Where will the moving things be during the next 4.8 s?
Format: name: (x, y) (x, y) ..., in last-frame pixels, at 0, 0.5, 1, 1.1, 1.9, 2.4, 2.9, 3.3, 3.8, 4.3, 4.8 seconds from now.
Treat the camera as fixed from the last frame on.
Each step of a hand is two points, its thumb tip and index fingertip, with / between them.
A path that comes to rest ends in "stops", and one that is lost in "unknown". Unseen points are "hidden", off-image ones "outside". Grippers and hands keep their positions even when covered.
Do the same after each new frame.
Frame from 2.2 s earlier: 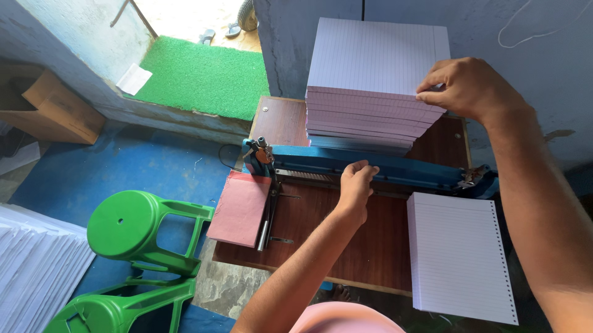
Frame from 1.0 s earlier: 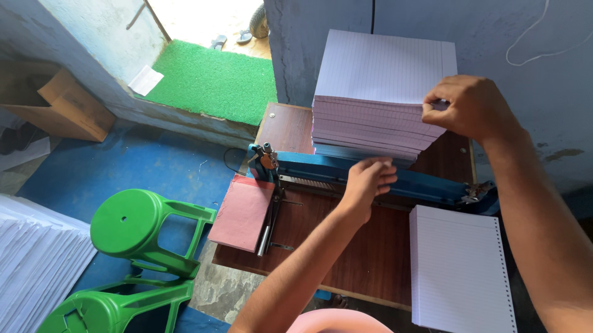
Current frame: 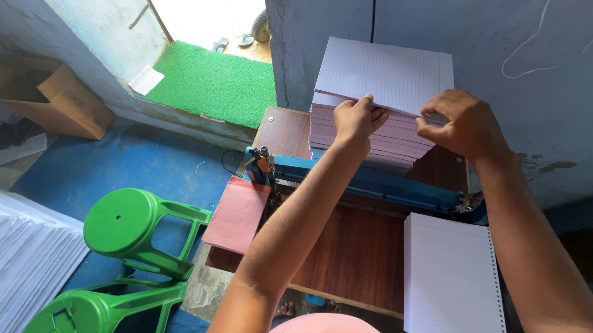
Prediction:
bundle of lined paper sheets: (385, 76) (384, 92) (376, 137) (373, 150) (339, 231) (344, 220) (341, 230) (348, 213) stops
left hand: (367, 95)/(374, 102) (361, 118)/(369, 126) (330, 168)/(336, 170) (316, 177)/(322, 180) (303, 231)/(284, 215) (297, 207)/(300, 205) (295, 217)/(295, 213) (296, 206)/(300, 203) (297, 207)/(301, 206) (299, 207)/(302, 200) (299, 207)/(299, 205)
right hand: (421, 121)/(426, 110) (473, 136)/(464, 136) (429, 188)/(424, 183) (422, 205)/(417, 197) (397, 250)/(389, 245) (401, 231)/(394, 228) (399, 238)/(396, 227) (401, 230)/(400, 222) (391, 223)/(391, 213) (387, 225)/(386, 217) (390, 222)/(389, 214)

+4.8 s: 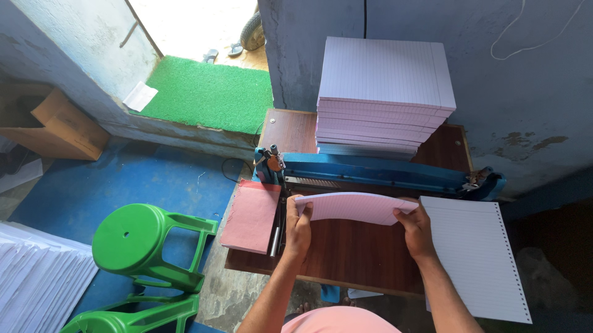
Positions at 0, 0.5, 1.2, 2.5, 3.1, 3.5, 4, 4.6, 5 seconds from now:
bundle of lined paper sheets: (353, 205) (352, 204) (353, 203) (353, 203) (354, 204) (351, 205) (352, 224) (347, 219) (348, 220)
left hand: (309, 203)/(308, 201) (307, 201)/(309, 197) (307, 199)/(308, 194) (304, 196)/(308, 195) (304, 197)/(305, 194) (305, 196)/(308, 191) (306, 234)/(311, 229) (304, 226)/(309, 220) (303, 220)/(306, 215)
right hand: (397, 208)/(395, 201) (397, 206)/(396, 200) (398, 203)/(396, 197) (404, 204)/(401, 191) (410, 206)/(406, 203) (417, 204)/(410, 203) (404, 241)/(402, 238) (394, 235)/(393, 239) (394, 241)/(393, 245)

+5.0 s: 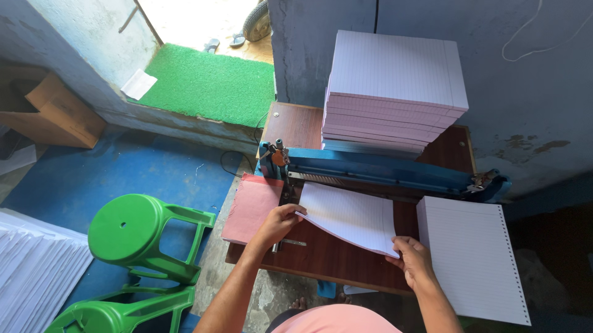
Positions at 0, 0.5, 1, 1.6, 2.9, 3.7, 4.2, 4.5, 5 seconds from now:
bundle of lined paper sheets: (348, 217) (350, 219) (350, 219) (348, 220) (336, 217) stops
left hand: (304, 216)/(307, 211) (305, 213)/(309, 209) (303, 222)/(309, 214) (295, 233)/(309, 217) (312, 231)/(316, 232) (313, 219)/(307, 228) (308, 225)/(309, 227) stops
right hand: (393, 239)/(393, 243) (396, 248)/(395, 246) (397, 244)/(394, 243) (391, 241)/(388, 240) (379, 234)/(379, 225) (360, 248)/(374, 220) (360, 247)/(366, 221) (371, 224)/(375, 216) (351, 230)/(355, 217)

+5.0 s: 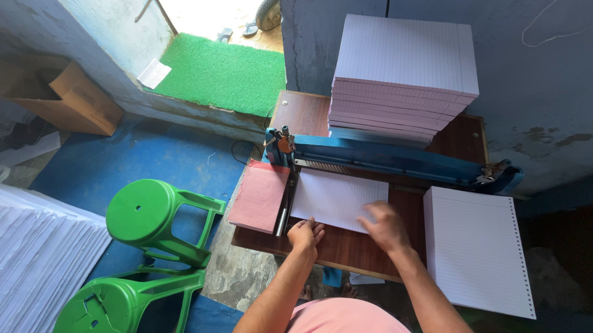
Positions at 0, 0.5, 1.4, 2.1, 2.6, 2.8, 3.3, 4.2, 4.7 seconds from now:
thin set of lined paper sheets: hidden hidden (339, 197) (342, 199) (342, 198) (337, 208) (324, 214) (314, 188) (338, 175)
left hand: (312, 213)/(315, 216) (311, 211)/(315, 213) (309, 211)/(315, 213) (312, 219)/(318, 216) (305, 215)/(312, 220) (294, 203)/(310, 212) (293, 199)/(309, 203) (297, 187)/(304, 170) (290, 161)/(299, 144)
right hand: (358, 220)/(362, 207) (339, 225)/(338, 223) (338, 219)/(340, 218) (346, 226)/(348, 227) (353, 224)/(356, 224) (357, 219)/(361, 217) (351, 237)/(354, 234) (356, 203)/(349, 210) (388, 182)/(383, 179)

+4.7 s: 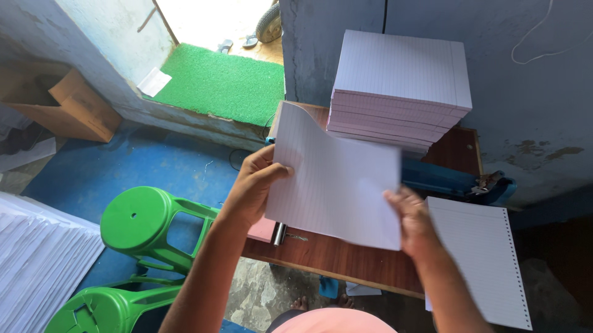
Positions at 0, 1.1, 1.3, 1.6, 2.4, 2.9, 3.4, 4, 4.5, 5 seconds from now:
thin set of lined paper sheets: (335, 185) (412, 64) (408, 67) stops
left hand: (289, 170)/(298, 154) (351, 52)/(352, 48) (348, 57)/(348, 50) (351, 63)/(339, 48) (319, 230)/(322, 231) (319, 228)/(322, 228) (322, 233)/(325, 231) stops
right hand: (385, 193)/(380, 189) (460, 53)/(474, 42) (457, 62)/(471, 49) (488, 73)/(505, 58) (382, 201)/(386, 208) (376, 196)/(380, 201) (384, 199)/(383, 200) stops

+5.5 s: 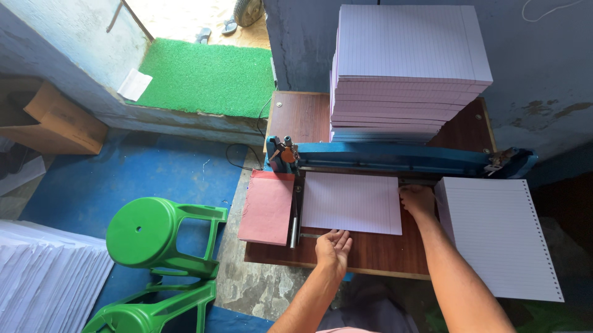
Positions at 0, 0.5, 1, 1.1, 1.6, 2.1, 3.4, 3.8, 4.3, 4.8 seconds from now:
bundle of lined paper sheets: (351, 203) (351, 203) (351, 201) (351, 200) (353, 204) (364, 207) (482, 228) (501, 236) stops
left hand: (338, 231)/(337, 225) (336, 232)/(336, 226) (336, 231)/(335, 225) (336, 230)/(335, 225) (344, 241)/(343, 233) (351, 235)/(361, 216) (451, 230)/(444, 228) (472, 234)/(461, 229) (462, 224)/(455, 224) (462, 224)/(453, 221)
right hand: (397, 185)/(395, 188) (382, 205)/(400, 205) (382, 199)/(390, 211) (383, 197)/(390, 208) (393, 216)/(394, 214) (409, 222)/(411, 221) (519, 245)/(524, 238) (532, 256)/(539, 249) (533, 256)/(541, 246) (529, 249)/(538, 248)

